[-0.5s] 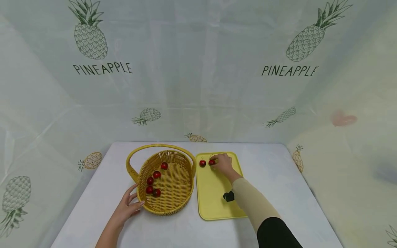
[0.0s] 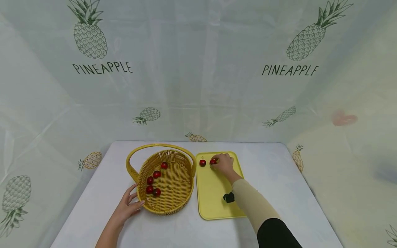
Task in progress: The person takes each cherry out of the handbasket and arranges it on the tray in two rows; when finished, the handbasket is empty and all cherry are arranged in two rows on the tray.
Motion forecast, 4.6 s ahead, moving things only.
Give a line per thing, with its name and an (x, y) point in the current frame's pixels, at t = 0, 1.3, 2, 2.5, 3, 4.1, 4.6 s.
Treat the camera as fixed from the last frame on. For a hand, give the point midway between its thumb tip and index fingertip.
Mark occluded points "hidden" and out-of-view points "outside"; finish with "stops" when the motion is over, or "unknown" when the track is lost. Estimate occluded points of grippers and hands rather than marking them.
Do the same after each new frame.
right hand: (212, 164) (211, 172) (184, 189) (167, 195) (159, 197) (154, 200) (156, 200)

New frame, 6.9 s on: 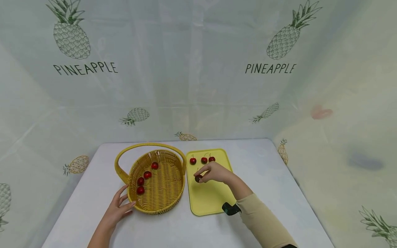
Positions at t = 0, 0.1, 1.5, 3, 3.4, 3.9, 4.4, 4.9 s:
dark red cherry: (198, 178) (200, 177) (220, 158) stops
right hand: (197, 182) (199, 181) (220, 160) (221, 160) (221, 160) (217, 163) (206, 175) (186, 188)

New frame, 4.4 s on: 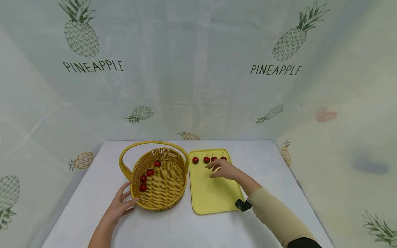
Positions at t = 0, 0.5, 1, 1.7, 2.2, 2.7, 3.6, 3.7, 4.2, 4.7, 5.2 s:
red cherry: (143, 187) (143, 187) (143, 187) (143, 187) (143, 187) (142, 188) (146, 192) (148, 191) (158, 190) (169, 192) (182, 189)
right hand: (209, 174) (189, 187) (170, 192) (152, 189) (145, 190) (143, 194) (145, 197) (147, 196) (157, 196) (168, 197) (182, 194)

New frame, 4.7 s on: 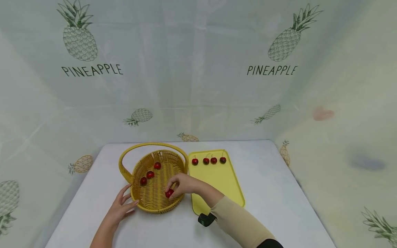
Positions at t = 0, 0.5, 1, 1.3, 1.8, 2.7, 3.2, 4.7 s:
red cherry: (169, 194) (182, 191) (193, 184) (197, 179) (199, 173) (196, 172) stops
right hand: (168, 199) (181, 195) (192, 187) (196, 182) (198, 176) (195, 175) (195, 175) (190, 186)

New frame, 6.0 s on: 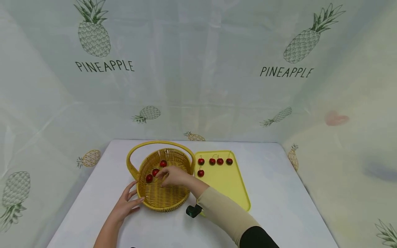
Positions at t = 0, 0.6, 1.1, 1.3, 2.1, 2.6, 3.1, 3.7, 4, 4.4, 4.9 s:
red cherry: (149, 178) (149, 178) (149, 178) (149, 178) (149, 181) (155, 185) (165, 189) (181, 192) (190, 190) (199, 187) (210, 178)
right hand: (157, 185) (150, 182) (145, 183) (145, 184) (147, 186) (154, 189) (164, 192) (180, 197) (189, 194) (199, 190) (210, 182)

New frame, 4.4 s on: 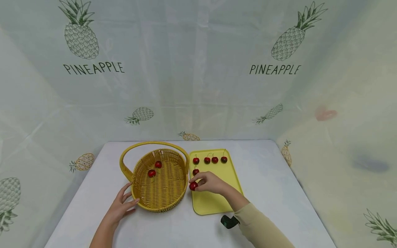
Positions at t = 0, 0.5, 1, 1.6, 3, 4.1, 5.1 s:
red cherry: (193, 186) (203, 177) (206, 173) stops
right hand: (192, 189) (203, 180) (206, 175) (206, 173) (206, 174) (169, 188) (151, 178)

